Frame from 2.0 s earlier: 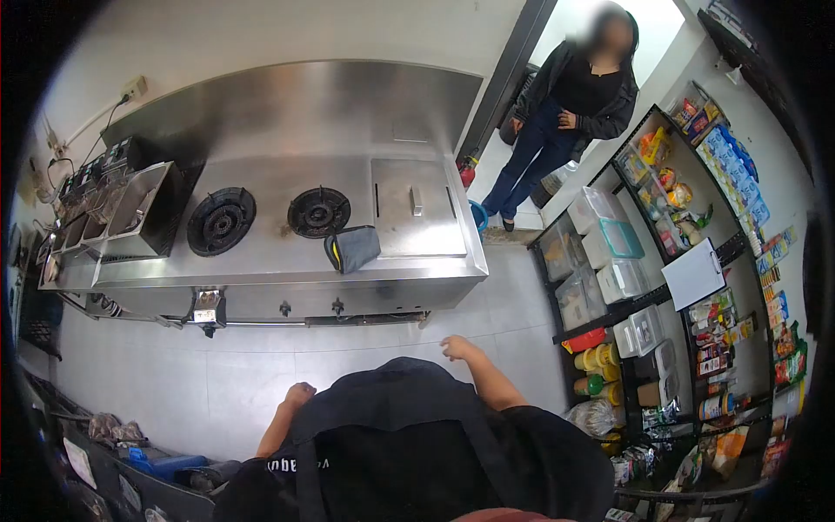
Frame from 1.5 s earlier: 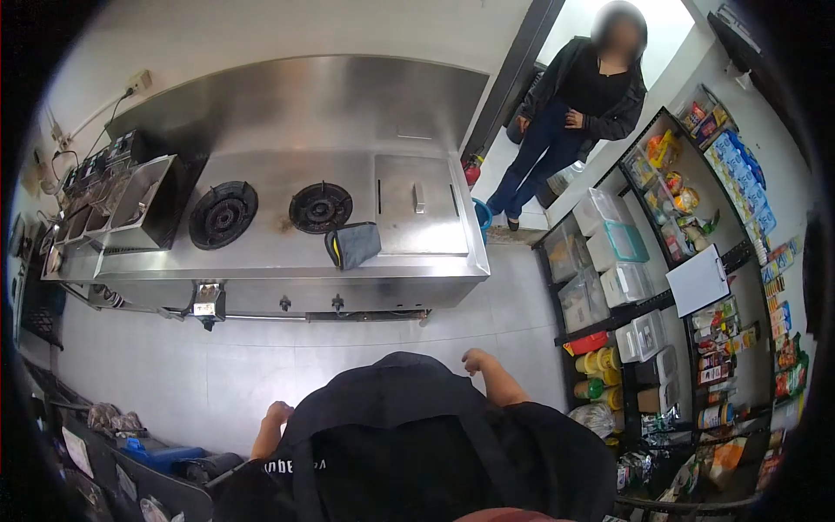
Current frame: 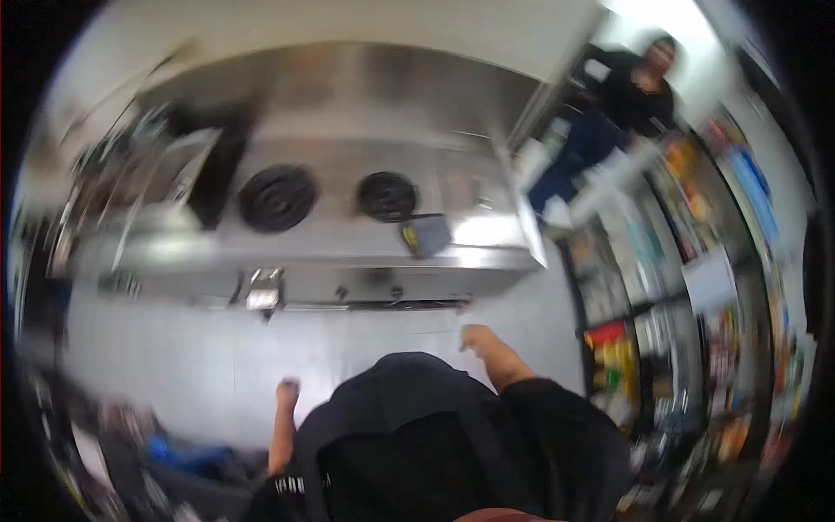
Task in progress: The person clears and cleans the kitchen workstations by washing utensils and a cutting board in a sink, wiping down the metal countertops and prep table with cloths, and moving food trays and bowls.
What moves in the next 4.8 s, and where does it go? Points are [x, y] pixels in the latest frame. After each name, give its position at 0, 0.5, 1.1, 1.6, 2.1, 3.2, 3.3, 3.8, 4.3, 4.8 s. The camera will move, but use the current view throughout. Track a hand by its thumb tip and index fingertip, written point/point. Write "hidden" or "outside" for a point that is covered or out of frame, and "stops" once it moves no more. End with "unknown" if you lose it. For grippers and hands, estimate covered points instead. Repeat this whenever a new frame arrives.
gray cleaning cloth: hidden [154, 494] [154, 494] [144, 492] [113, 485] [79, 424] [70, 420] hidden hidden hidden
left hand: [297, 384]/[294, 388] [286, 417]/[287, 421] [158, 482]/[164, 489] [141, 492]/[150, 499] [107, 474]/[117, 489] [108, 440]/[111, 441] [103, 448]/[106, 449] [99, 462]/[109, 470] [86, 456]/[96, 460] [88, 446]/[94, 453]
right hand: [461, 352]/[467, 345] [346, 341]/[343, 339] [189, 366]/[191, 364] [102, 421]/[106, 425] [106, 479]/[114, 487] [75, 416]/[78, 428] [67, 413]/[68, 424] [80, 436]/[78, 440] stops

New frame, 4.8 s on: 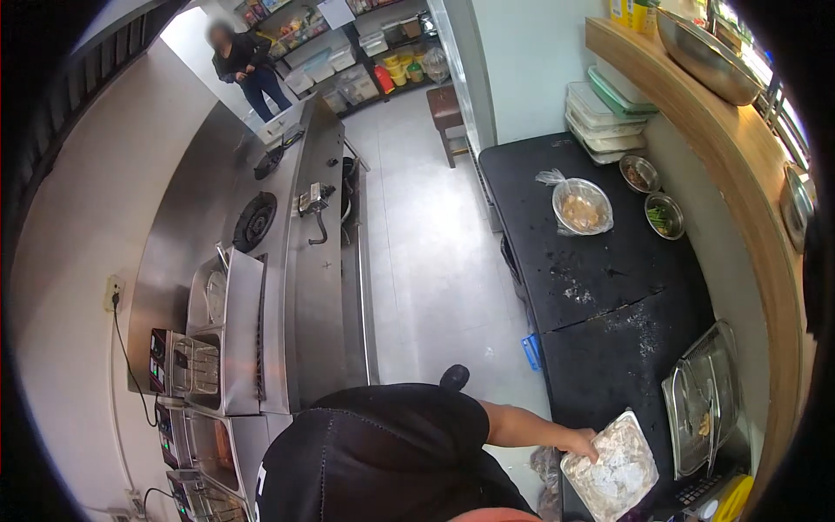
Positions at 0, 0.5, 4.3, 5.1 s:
gray cleaning cloth: hidden [605, 480] hidden [638, 407]
white floured tray: [611, 468] [571, 398] [557, 367] [559, 367]
left hand: [592, 463]/[600, 453] [532, 370]/[535, 361] [516, 350]/[514, 328] [519, 353]/[519, 335]
right hand: [598, 516]/[607, 516] [600, 478]/[616, 472] [636, 515]/[634, 517] [632, 410]/[641, 399]

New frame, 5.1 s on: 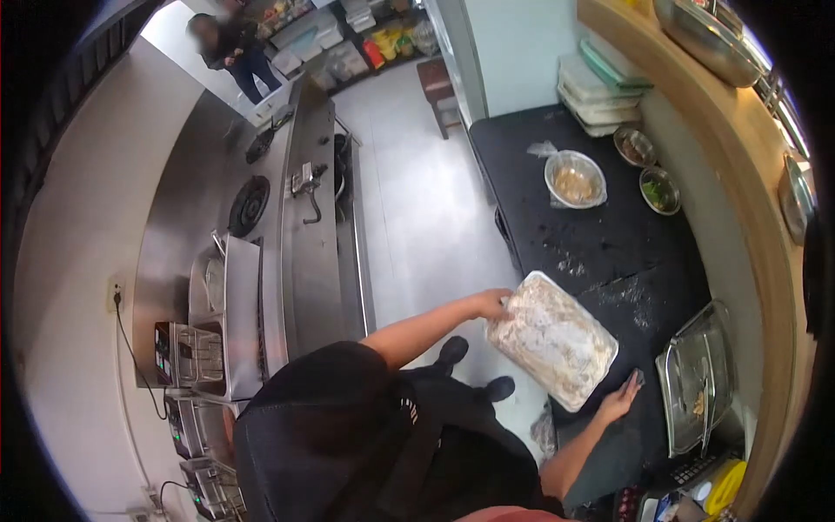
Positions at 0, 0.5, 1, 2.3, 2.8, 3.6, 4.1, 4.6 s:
gray cleaning cloth: [631, 382] [639, 412] [594, 434] [648, 461] [646, 482] [601, 468] [650, 468] [675, 451]
white floured tray: [552, 341] [552, 340] [553, 342] [613, 412] stops
left hand: [512, 327]/[513, 309] [525, 299]/[522, 282] [532, 303]/[527, 285] [611, 375]/[612, 352] [516, 290]/[516, 293] [611, 371]/[616, 365] [679, 390]/[667, 386] [687, 350]/[680, 351]
right hand: [626, 385]/[635, 374] [633, 411]/[643, 400] [581, 436]/[600, 428] [634, 470]/[649, 456] [634, 489]/[652, 479] [600, 469]/[613, 471] [651, 470]/[658, 473] [669, 441]/[681, 444]

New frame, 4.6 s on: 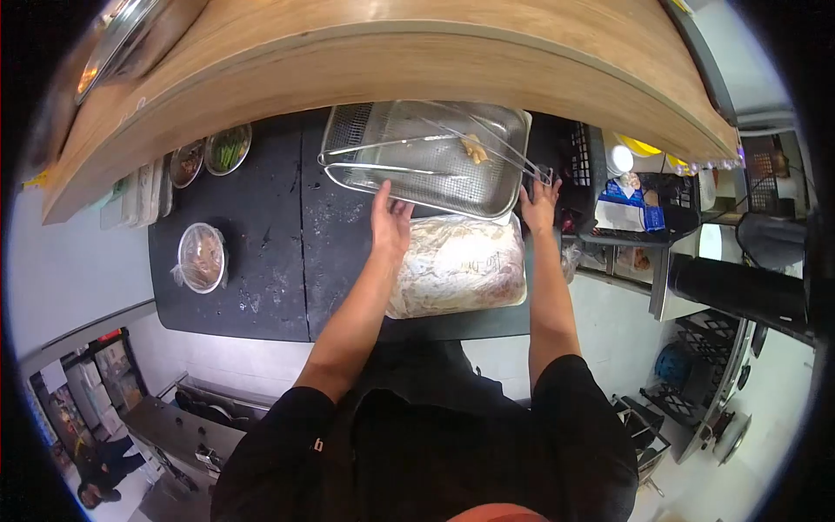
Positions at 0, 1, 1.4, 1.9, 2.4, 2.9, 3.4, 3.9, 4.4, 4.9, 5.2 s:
gray cleaning cloth: [540, 183] [513, 202] [536, 180] [358, 178] [537, 140] [539, 176] [539, 225] [538, 235] [537, 237] [483, 336] [291, 267]
white floured tray: [457, 266] [457, 266] [457, 266] [457, 266] [457, 266] [457, 266] [457, 266] [457, 266] [451, 253] [469, 236] [479, 210]
steel pan with mesh strainer and tongs: [425, 157] [403, 157] [317, 181] [221, 258] [212, 273] [209, 261] [387, 155] [458, 131] stops
left hand: [383, 182]/[392, 179] [390, 193]/[400, 186] [299, 235]/[306, 227] [218, 323]/[222, 311] [223, 348]/[225, 338] [220, 336]/[224, 326] [360, 205]/[371, 198] [415, 205]/[401, 189] [382, 287]/[383, 276] [383, 290]/[374, 267] [273, 352]/[269, 337]
right hand: [522, 188]/[536, 170] [334, 155]/[327, 126] [522, 188]/[546, 168] [359, 199]/[351, 172] [527, 144]/[538, 135] [301, 204]/[283, 192] [548, 242]/[541, 213] [544, 240]/[539, 214] [543, 241]/[535, 219] [485, 353]/[479, 330] [316, 280]/[296, 264]

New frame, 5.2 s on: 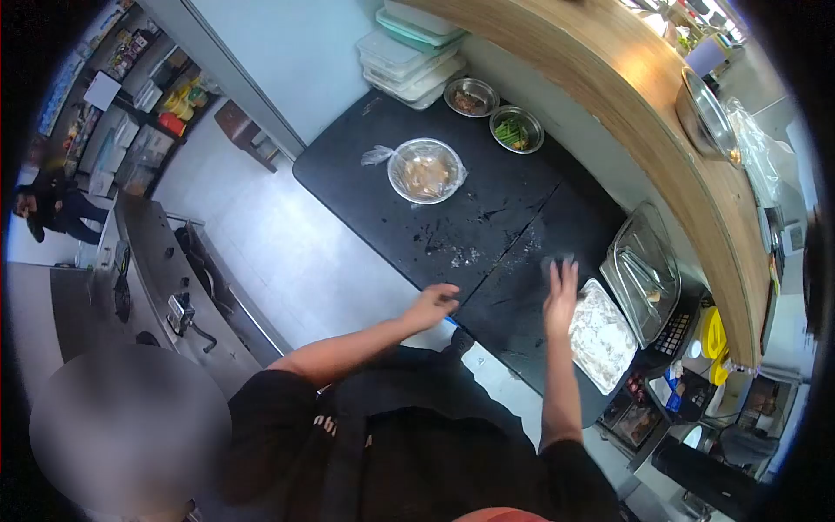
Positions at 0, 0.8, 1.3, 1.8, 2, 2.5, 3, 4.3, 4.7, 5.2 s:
gray cleaning cloth: [558, 268] [541, 225] hidden hidden hidden hidden hidden [545, 220] [584, 215] [510, 191]
small steel bowl of brown food: [471, 97] [456, 102] [158, 200] [135, 209] [130, 201] [133, 197] [139, 193] [350, 165] [457, 111] [479, 95]
left hand: [455, 304]/[456, 289] [262, 337]/[254, 329] [138, 233]/[155, 217] [124, 227]/[137, 216] [122, 219]/[135, 210] [126, 214]/[140, 207] [137, 204]/[148, 201] [321, 168]/[335, 164] [448, 123]/[450, 123] [497, 135]/[495, 141]
right hand: [554, 288]/[557, 268] [476, 112]/[473, 120] [173, 182]/[178, 188] [144, 188]/[146, 192] [137, 181]/[139, 184] [138, 178]/[140, 180] [143, 173]/[145, 176] [536, 224]/[550, 208] [580, 223]/[590, 214] [502, 197]/[494, 181]

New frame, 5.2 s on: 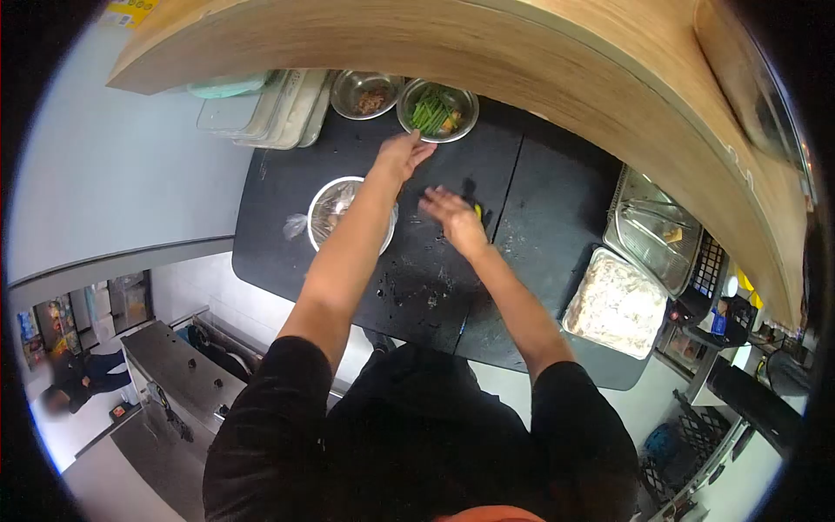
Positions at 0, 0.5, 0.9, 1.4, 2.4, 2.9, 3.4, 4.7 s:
gray cleaning cloth: [457, 209] [437, 196] [550, 241] [465, 321] [522, 284] [301, 207] [280, 173] [331, 234]
plastic-wrapped bowl of food: [342, 215] [352, 221] [349, 217] [254, 284] [238, 327] [244, 326] [265, 349] [354, 158]
left hand: [414, 129]/[418, 133] [323, 233]/[290, 224] [322, 247]/[322, 237] [235, 321]/[234, 307] [230, 359]/[230, 350] [235, 361]/[235, 351] [255, 377]/[255, 369] [302, 197]/[302, 187]
right hand: [453, 207]/[435, 192] [450, 204]/[431, 193] [544, 252]/[549, 232] [467, 319]/[479, 300] [511, 282]/[526, 267] [328, 210]/[308, 198] [291, 179]/[274, 169] [338, 248]/[324, 231]

